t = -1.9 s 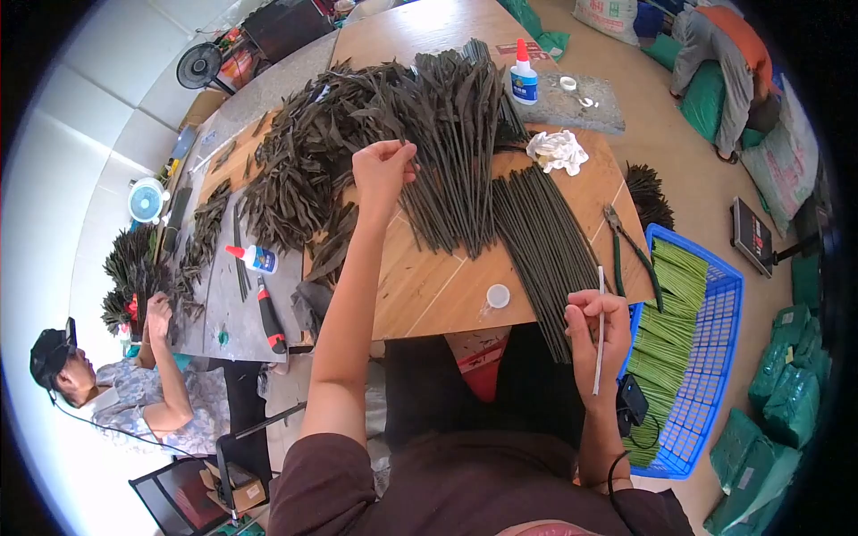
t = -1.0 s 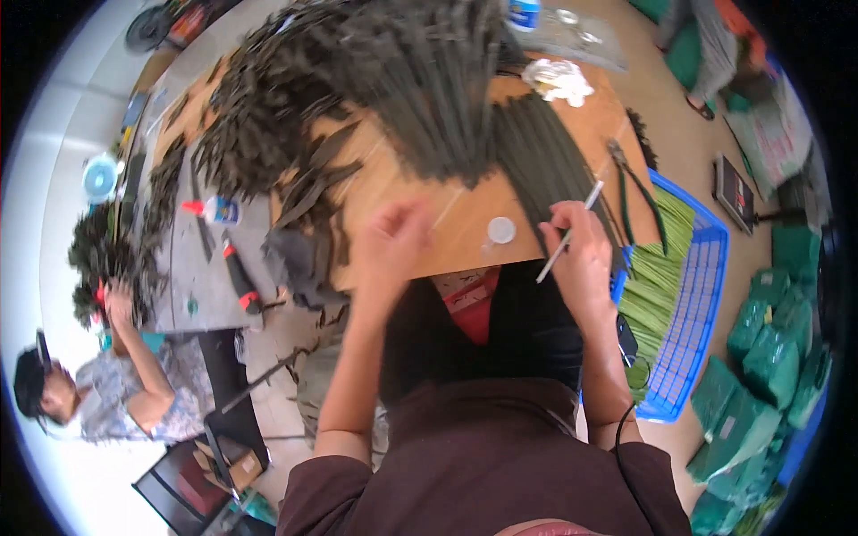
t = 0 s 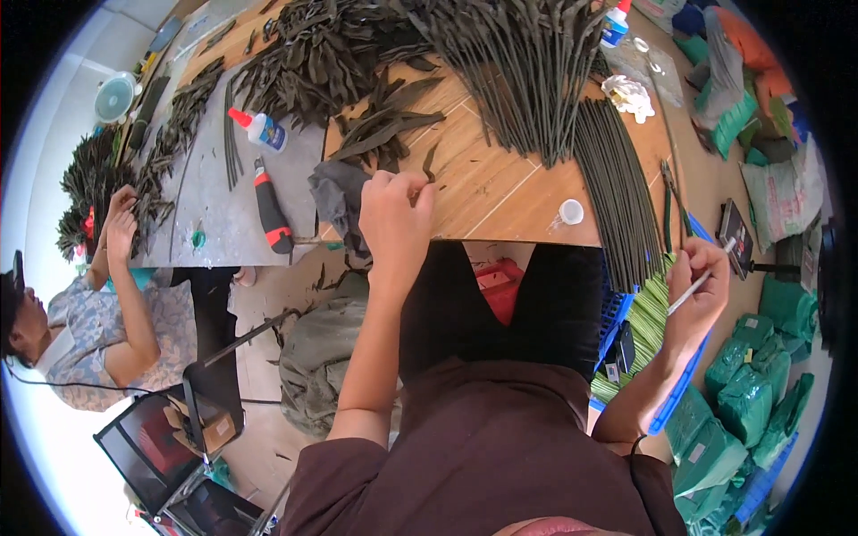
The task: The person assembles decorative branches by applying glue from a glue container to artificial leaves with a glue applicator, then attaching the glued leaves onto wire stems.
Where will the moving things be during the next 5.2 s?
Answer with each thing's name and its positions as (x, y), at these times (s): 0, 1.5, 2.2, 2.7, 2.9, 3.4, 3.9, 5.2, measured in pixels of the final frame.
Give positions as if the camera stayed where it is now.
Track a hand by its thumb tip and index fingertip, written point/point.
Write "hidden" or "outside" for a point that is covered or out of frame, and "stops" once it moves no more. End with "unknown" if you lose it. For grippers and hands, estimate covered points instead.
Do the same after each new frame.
thin white glue applicator: (700, 279) (618, 274) (613, 277) (618, 281) (624, 283) (623, 278) (628, 290) (727, 201)
dark olive artificial leaf: (429, 166) (575, 248) (564, 249) (574, 260) (584, 252) (533, 239) (523, 207) (507, 174)
dark wire stem: hidden (552, 157) (554, 170) (557, 172) (568, 162) (581, 158) (594, 179) (718, 86)
left hand: (431, 189)/(418, 190) (560, 278)/(565, 265) (560, 287)/(561, 278) (548, 299)/(551, 290) (558, 294)/(565, 284) (533, 264)/(530, 272) (518, 200)/(511, 212) (511, 177)/(513, 190)
right hand: (681, 253)/(689, 261) (585, 263)/(593, 255) (583, 274)/(590, 259) (586, 276)/(592, 262) (593, 276)/(597, 263) (601, 263)/(604, 254) (616, 276)/(621, 267) (706, 171)/(713, 158)

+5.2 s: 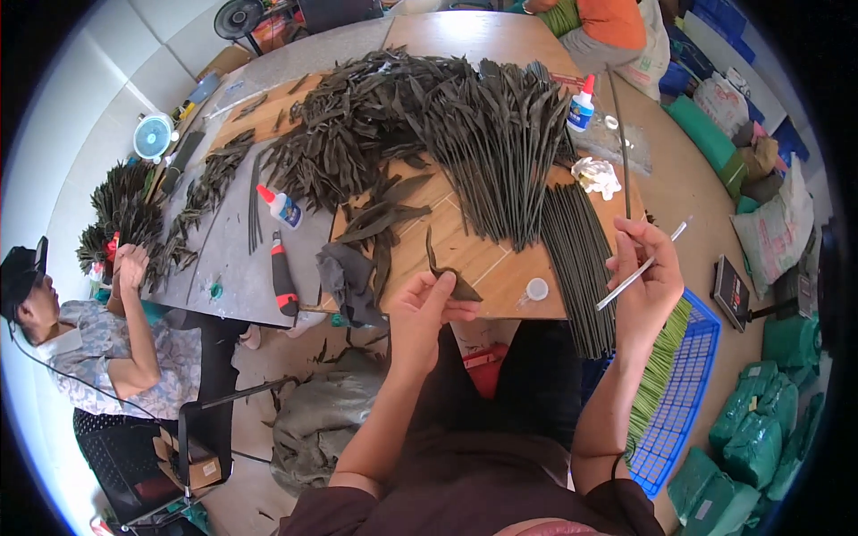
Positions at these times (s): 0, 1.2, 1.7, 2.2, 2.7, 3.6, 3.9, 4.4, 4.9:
thin white glue applicator: (643, 265) (545, 357) (553, 357) (542, 363) (540, 362) (540, 369) (538, 370) (534, 372) (601, 330)
dark olive artificial leaf: (444, 273) (461, 261) (466, 265) (475, 262) (474, 266) (478, 271) (477, 274) (479, 276) (477, 283)
dark wire stem: (625, 161) (474, 284) (482, 291) (486, 286) (481, 285) (485, 295) (484, 299) (490, 304) (490, 321)
left hand: (447, 276)/(450, 286) (456, 267)/(470, 269) (454, 268)/(468, 277) (464, 266)/(475, 269) (466, 267)/(476, 269) (482, 288)/(482, 277) (476, 287)/(478, 279) (478, 287)/(478, 279) (474, 295)/(475, 289)
right hand: (619, 244)/(625, 230) (520, 353)/(523, 344) (529, 354)/(532, 346) (520, 355)/(523, 346) (517, 354)/(520, 346) (519, 360)/(522, 351) (519, 361)/(520, 352) (517, 368)/(517, 355) (606, 319)/(579, 310)

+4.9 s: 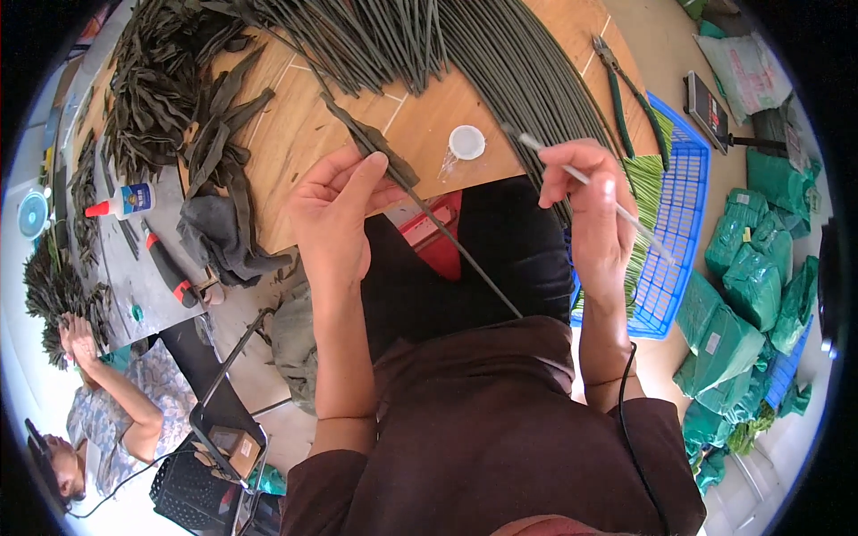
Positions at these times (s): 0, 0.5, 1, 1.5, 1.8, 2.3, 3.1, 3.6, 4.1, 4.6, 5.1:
thin white glue applicator: (593, 192) (552, 167) (547, 194) (543, 217) (548, 221) (571, 239) (511, 243) (506, 244) (505, 239) (508, 238) (490, 234)
dark olive artificial leaf: (371, 139) (389, 148) (407, 144) (407, 151) (410, 152) (394, 159) (405, 164) (404, 155) (419, 147) (420, 148) (404, 148)
dark wire stem: (408, 189) (420, 197) (438, 203) (443, 215) (446, 220) (431, 220) (438, 215) (436, 206) (451, 200) (452, 202) (437, 203)
left hand: (371, 160)/(373, 149) (388, 165)/(390, 151) (402, 166)/(408, 151) (399, 174)/(406, 159) (404, 180)/(409, 161) (385, 183)/(393, 166) (390, 195)/(391, 163) (424, 209)/(393, 158) (435, 198)/(404, 149) (439, 201)/(411, 152) (422, 186)/(422, 177)
right hand: (600, 175)/(548, 154) (527, 153)/(512, 156) (565, 176)/(525, 185) (558, 201)/(516, 209) (563, 206)/(518, 213) (577, 244)/(538, 229) (455, 243)/(486, 246) (457, 242)/(482, 248) (466, 233)/(481, 236) (464, 238)/(482, 241) (455, 234)/(469, 235)

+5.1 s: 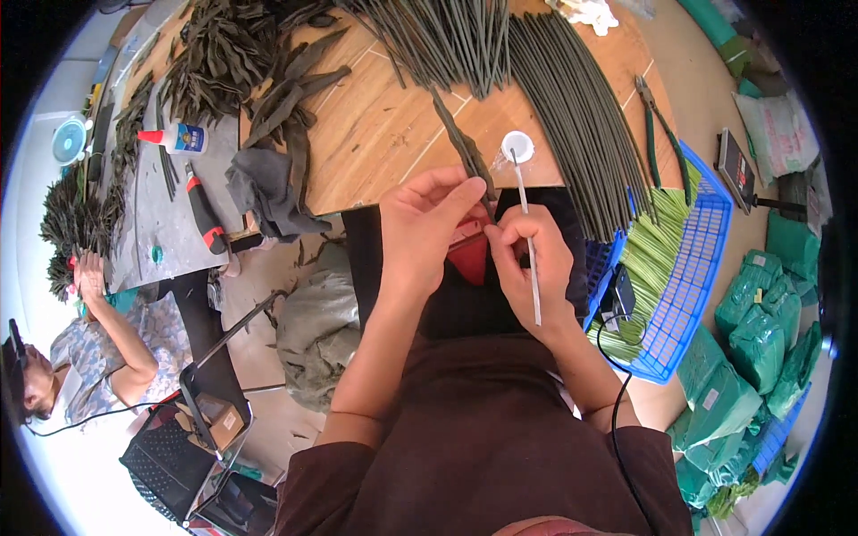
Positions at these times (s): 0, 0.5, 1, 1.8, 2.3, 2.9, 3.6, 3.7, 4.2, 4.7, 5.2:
thin white glue applicator: (528, 239) (606, 221) (588, 229) (593, 196) (594, 180) (587, 177) (584, 193) (596, 197) (558, 233) (569, 215) (567, 193)
dark olive artificial leaf: (464, 145) (451, 138) (472, 152) (490, 146) (459, 138) (464, 133) (471, 137) (468, 134) (454, 123) (455, 87) (418, 53)
dark wire stem: (485, 201) (477, 193) (491, 216) (511, 205) (484, 185) (485, 179) (494, 188) (494, 187) (487, 178) (496, 157) (466, 116)
left hand: (475, 181)/(476, 174) (457, 176)/(459, 166) (474, 189)/(478, 181) (497, 176)/(500, 171) (464, 163)/(468, 158) (469, 156)/(471, 154) (475, 163)/(478, 158) (474, 164)/(477, 159) (460, 161)/(465, 160) (479, 143)/(468, 108) (456, 104)/(453, 70)
right hand: (495, 235)/(509, 235) (608, 218)/(571, 192) (596, 224)/(559, 218) (618, 195)/(582, 179) (584, 169)/(566, 164) (590, 166)/(563, 163) (588, 182)/(557, 183) (604, 190)/(571, 182) (508, 237)/(542, 232) (517, 217)/(561, 215) (522, 190)/(556, 193)

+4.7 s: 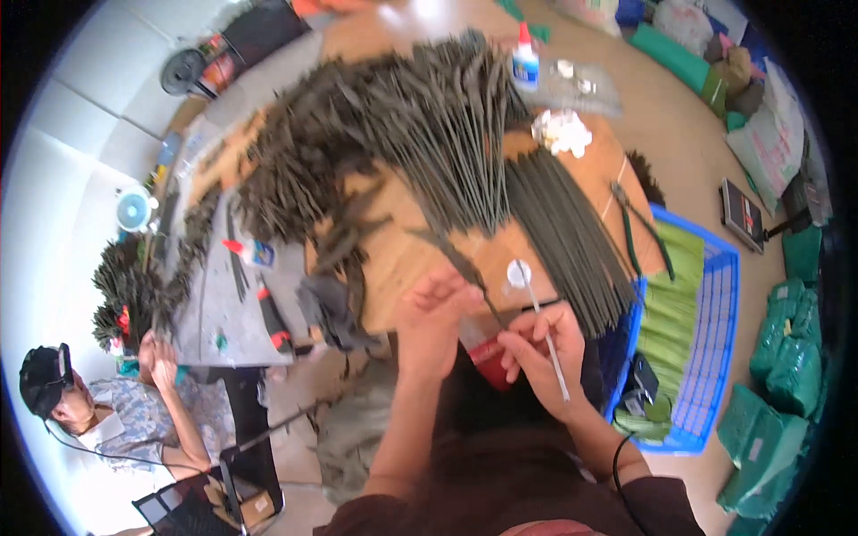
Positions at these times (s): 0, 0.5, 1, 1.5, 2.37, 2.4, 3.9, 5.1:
thin white glue applicator: (544, 331) (542, 315) (523, 334) (521, 339) (529, 348) (528, 348) (519, 359) (476, 291)
dark olive artificial leaf: (452, 253) (433, 231) (416, 258) (413, 258) (419, 251) (418, 252) (399, 242) (413, 196)
dark wire stem: (485, 300) (466, 271) (451, 290) (448, 292) (453, 286) (452, 287) (450, 300) (435, 226)
left hand: (472, 293)/(463, 268) (453, 267)/(449, 240) (441, 292)/(435, 265) (433, 296)/(430, 280) (453, 302)/(430, 274) (453, 302)/(422, 278) (444, 312)/(451, 309) (376, 332)/(388, 333)
right hand: (506, 340)/(539, 332) (509, 319)/(532, 317) (494, 336)/(515, 334) (487, 342)/(509, 339) (496, 350)/(519, 350) (495, 351)/(518, 350) (486, 365)/(509, 362) (461, 286)/(466, 283)

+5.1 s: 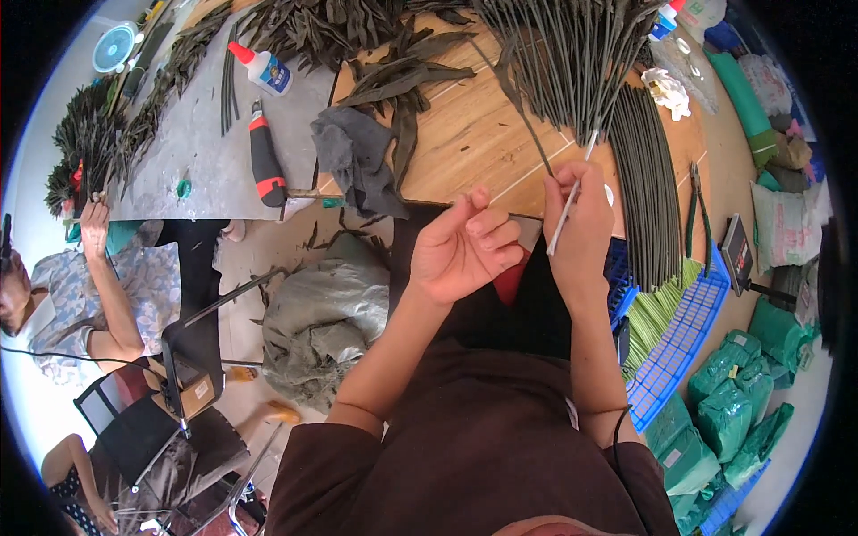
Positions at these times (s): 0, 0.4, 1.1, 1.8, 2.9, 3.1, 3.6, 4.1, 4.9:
thin white glue applicator: (572, 196) (597, 228) (572, 276) (592, 280) (576, 271) (592, 249) (574, 205) (548, 170) (595, 182)
dark olive artificial leaf: (507, 70) (462, 80) (464, 84) (464, 84) (464, 84) (464, 84) (464, 84) (464, 84) (503, 55)
dark wire stem: (520, 110) (506, 140) (513, 143) (513, 143) (513, 143) (513, 143) (513, 143) (513, 143) (541, 104)
left hand: (450, 195)/(472, 202) (498, 225)/(503, 224) (512, 266)/(511, 267) (540, 271)/(528, 270) (502, 230)/(502, 231) (529, 253)/(525, 264) (512, 267)/(510, 262) (527, 274)/(511, 268) (403, 151)/(403, 149)
right hand: (555, 183)/(567, 183) (556, 214)/(582, 210) (526, 287)/(562, 283) (550, 281)/(588, 285) (543, 277)/(570, 270) (562, 243)/(584, 246) (549, 203)/(565, 198) (539, 186)/(544, 173) (573, 189)/(589, 184)

